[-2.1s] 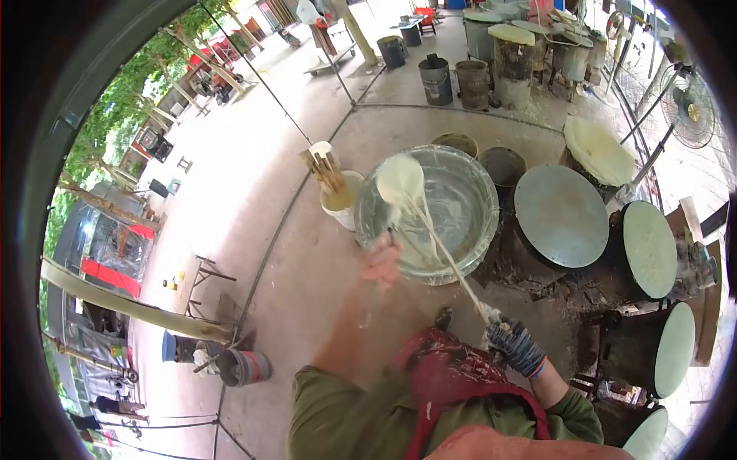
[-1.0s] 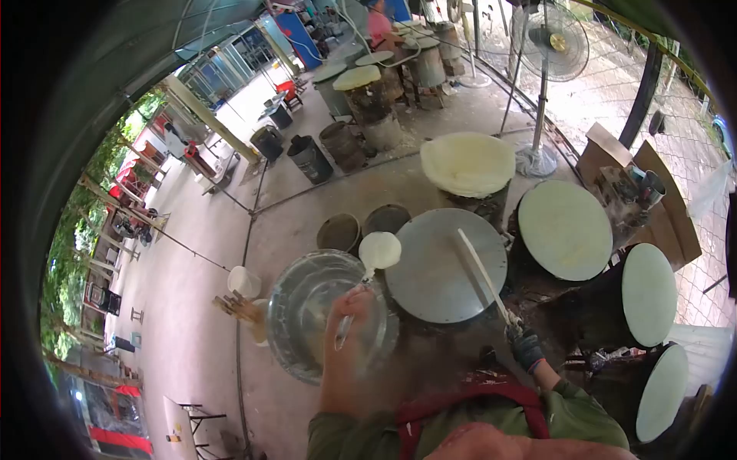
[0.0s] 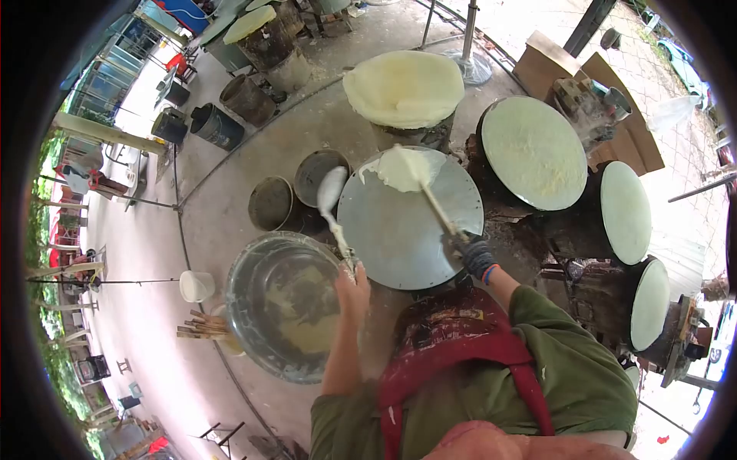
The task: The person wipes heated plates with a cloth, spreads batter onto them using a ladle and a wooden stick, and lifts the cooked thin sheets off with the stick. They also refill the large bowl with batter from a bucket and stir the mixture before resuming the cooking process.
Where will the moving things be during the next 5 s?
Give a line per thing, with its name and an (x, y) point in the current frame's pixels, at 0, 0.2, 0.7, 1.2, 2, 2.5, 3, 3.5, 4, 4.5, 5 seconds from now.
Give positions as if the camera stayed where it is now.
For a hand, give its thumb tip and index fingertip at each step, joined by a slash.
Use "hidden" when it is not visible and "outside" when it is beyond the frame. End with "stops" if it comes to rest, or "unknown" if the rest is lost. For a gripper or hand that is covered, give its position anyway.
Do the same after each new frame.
metal ladle: (336, 228) (325, 236) (321, 270) (334, 288) (352, 302) (360, 283) (415, 296) (321, 365) (347, 378) (402, 348) (410, 327)
long wooden stick: (428, 195) (447, 195) (435, 193) (407, 208) (422, 214) (430, 209) (459, 233) (389, 275) (434, 278) (466, 222) (451, 183)
left hand: (358, 265)/(350, 262) (348, 276)/(346, 277) (352, 304)/(352, 307) (369, 311)/(372, 315) (384, 320)/(387, 325) (382, 302)/(376, 306) (435, 339)/(429, 339) (356, 386)/(355, 382) (382, 395)/(380, 395) (435, 362)/(436, 364) (445, 347)/(447, 349)
right hand: (457, 237)/(457, 236) (469, 228)/(471, 222) (462, 209)/(459, 211) (450, 210)/(442, 205) (460, 205)/(445, 203) (464, 191)/(451, 189) (500, 220)/(491, 221) (396, 294)/(398, 291) (453, 295)/(455, 290) (495, 237)/(495, 234) (472, 187)/(473, 181)

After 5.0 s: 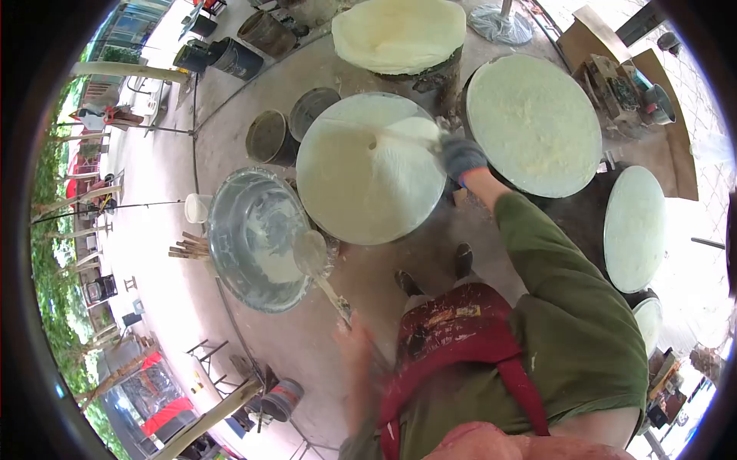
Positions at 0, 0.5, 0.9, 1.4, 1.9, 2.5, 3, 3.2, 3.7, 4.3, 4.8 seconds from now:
metal ladle: (324, 282) (335, 259) (355, 147) (337, 209) (352, 236) outside outside outside outside outside outside
long wooden stick: (412, 138) (444, 175) (425, 173) (376, 218) (386, 240) outside outside outside outside outside outside
left hand: (354, 313)/(357, 315) (364, 289)/(367, 297) (364, 167)/(363, 176) (346, 224)/(349, 231) (316, 251)/(330, 267) outside outside outside outside outside outside
right hand: (435, 146)/(441, 140) (469, 205)/(464, 214) (462, 226)/(465, 215) (382, 259)/(382, 261) (398, 288)/(407, 278) outside outside outside outside outside outside

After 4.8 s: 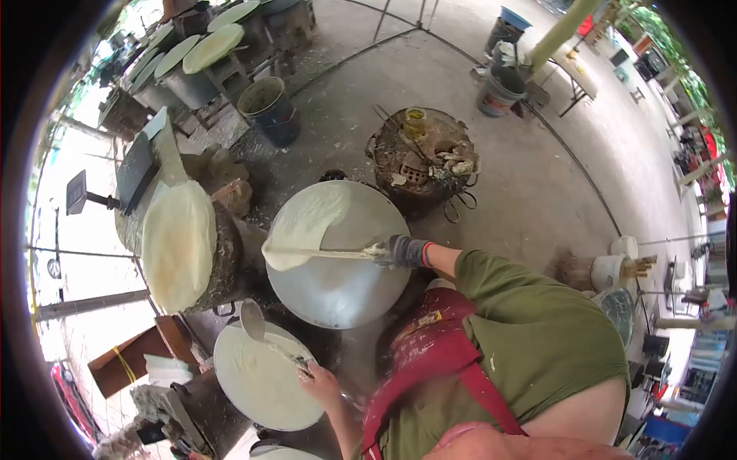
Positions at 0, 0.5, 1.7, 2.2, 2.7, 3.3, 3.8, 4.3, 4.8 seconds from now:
metal ladle: (276, 345) (301, 357) (318, 332) (388, 334) (352, 424) (383, 405) (398, 386) (402, 378) (405, 370)
long wooden stick: (328, 253) (335, 220) (330, 224) (391, 256) (370, 282) (392, 266) (403, 266) (388, 221) (403, 204)
left hand: (312, 362)/(315, 363) (339, 363)/(343, 364) (346, 344)/(345, 351) (415, 363)/(411, 365) (389, 431)/(389, 428) (420, 403)/(420, 401) (438, 381)/(437, 380) (438, 376)/(441, 373) (444, 366)/(448, 363)
right hand: (378, 259)/(375, 252) (370, 217)/(360, 210) (368, 209)/(357, 205) (439, 259)/(428, 260) (396, 305)/(397, 306) (423, 278)/(425, 278) (439, 250)/(439, 247) (424, 215)/(418, 208) (431, 219)/(421, 205)

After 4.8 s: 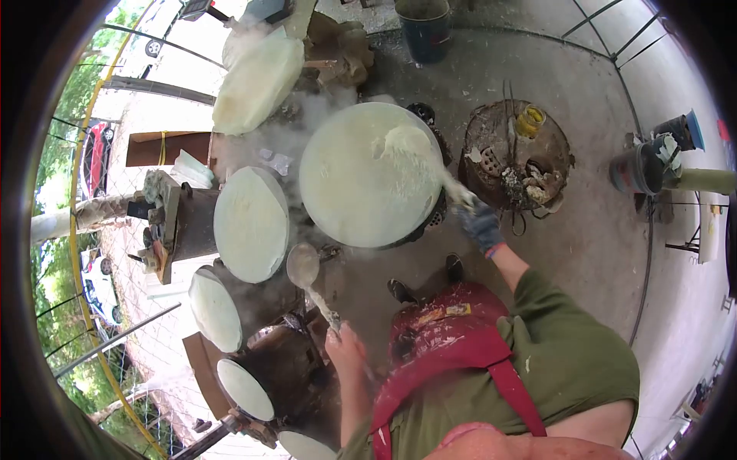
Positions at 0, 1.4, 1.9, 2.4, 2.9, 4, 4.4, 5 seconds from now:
metal ladle: (317, 299) (306, 255) (239, 367) (229, 396) (228, 404) (227, 413) (221, 405) (218, 399)
long wooden stick: (443, 175) (406, 202) (284, 227) (237, 174) (150, 264) (182, 293) (188, 290) hidden
thin round cooked sheet: (250, 224) (250, 224) (250, 224) (250, 224) (208, 278) (207, 318) (207, 314) (176, 295)
thin round cooked sheet: (215, 309) (215, 309) (215, 309) (215, 309) (215, 309) (213, 313) (212, 314) (182, 292)
left hand: (345, 325)/(351, 326) (309, 289)/(325, 292) (252, 383)/(256, 381) (240, 413)/(241, 408) (240, 418)/(238, 412) (234, 422)/(232, 417) (229, 412)/(226, 407) (229, 407)/(231, 407)
right hand: (455, 207)/(459, 189) (443, 243)/(442, 240) (320, 254)/(323, 248) (261, 195)/(262, 171) (185, 264)/(180, 256) (200, 298)/(196, 284) (197, 292)/(194, 276) (159, 256)/(160, 252)

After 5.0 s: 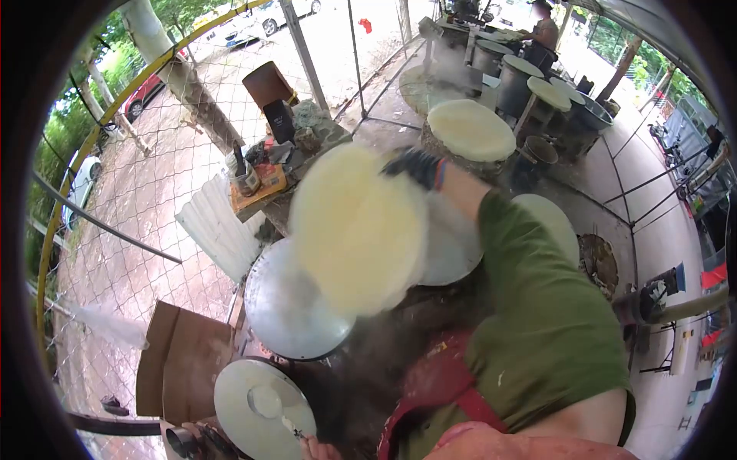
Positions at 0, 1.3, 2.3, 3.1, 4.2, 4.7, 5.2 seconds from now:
metal ladle: (282, 416) outside outside hidden hidden outside (349, 329)
long wooden stick: hidden (416, 373) outside hidden outside (464, 442) (408, 264)
thin round cooked sheet: (359, 228) (468, 130) stops
left hand: (303, 433)/(311, 434) outside outside unknown
right hand: (388, 169)/(381, 167) (470, 342)/(454, 337) outside outside outside (521, 414)/(510, 411) (463, 283)/(456, 275)

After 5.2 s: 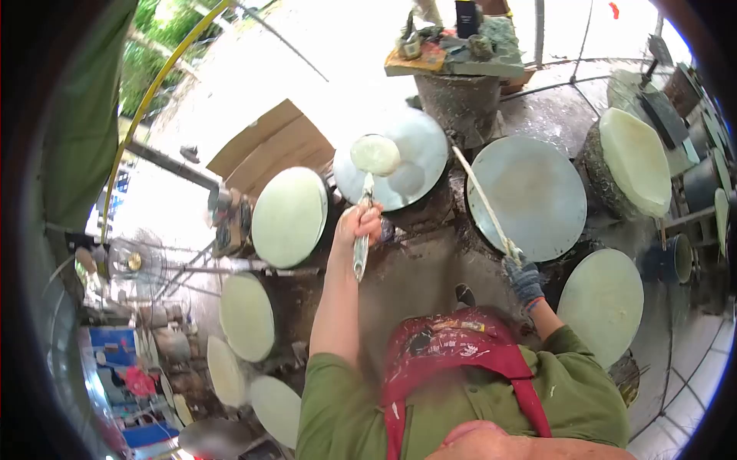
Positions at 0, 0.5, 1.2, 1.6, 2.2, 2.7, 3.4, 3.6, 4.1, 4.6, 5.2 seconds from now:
metal ladle: (368, 187) (391, 135) (305, 144) (298, 186) (308, 192) (309, 212) (329, 191) (349, 205) (271, 206) (274, 216) (309, 208)
long wooden stick: (484, 202) (428, 145) (421, 133) (416, 138) (387, 148) (384, 128) (380, 162) (400, 162) (370, 183) (398, 171) (413, 192)
left hand: (364, 200)/(379, 209) (393, 148)/(390, 146) (312, 168)/(315, 171) (307, 206)/(308, 212) (317, 213)/(318, 216) (317, 227)/(318, 233) (327, 216)/(322, 219) (336, 234)/(334, 235) (275, 231)/(276, 233) (284, 239)/(286, 242) (322, 233)/(324, 235)
right hand: (509, 262)/(512, 252) (433, 182)/(440, 182) (422, 167)/(426, 161) (425, 164)/(431, 161) (411, 161)/(413, 157) (418, 145)/(420, 144) (419, 159)/(420, 161) (415, 182)/(413, 185) (367, 214)/(374, 214) (403, 205)/(409, 210) (436, 205)/(441, 203)

